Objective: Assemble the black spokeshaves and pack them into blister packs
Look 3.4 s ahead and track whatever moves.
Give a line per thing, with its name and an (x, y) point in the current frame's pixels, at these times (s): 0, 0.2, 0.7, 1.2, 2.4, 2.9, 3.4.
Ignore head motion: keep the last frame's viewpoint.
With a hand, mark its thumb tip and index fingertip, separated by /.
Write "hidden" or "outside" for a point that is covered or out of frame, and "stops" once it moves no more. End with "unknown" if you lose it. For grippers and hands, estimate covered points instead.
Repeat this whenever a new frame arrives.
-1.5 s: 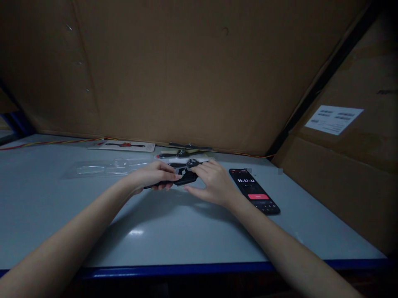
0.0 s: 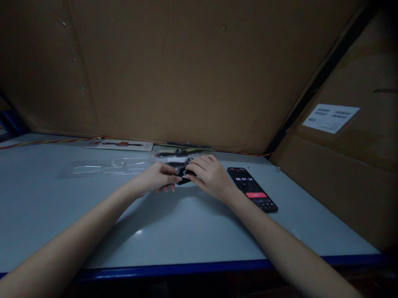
black watch-shaped spokeshave: (182, 176) (182, 179) (183, 180) (154, 148) (136, 142) (166, 169) (177, 153)
clear plastic blister shell: (109, 167) (109, 167) (109, 167) (109, 167) (147, 179) (159, 173) (183, 155)
left hand: (184, 180)/(176, 185) (184, 183)/(176, 187) (184, 185)/(179, 190) (155, 148)/(152, 155) (135, 131)/(137, 148) (156, 185)/(167, 176) (164, 162)/(179, 150)
right hand: (187, 177)/(186, 171) (187, 178)/(187, 173) (188, 179)/(186, 180) (195, 164)/(196, 166) (201, 158)/(193, 149) (199, 165)/(193, 154) (215, 149)/(202, 147)

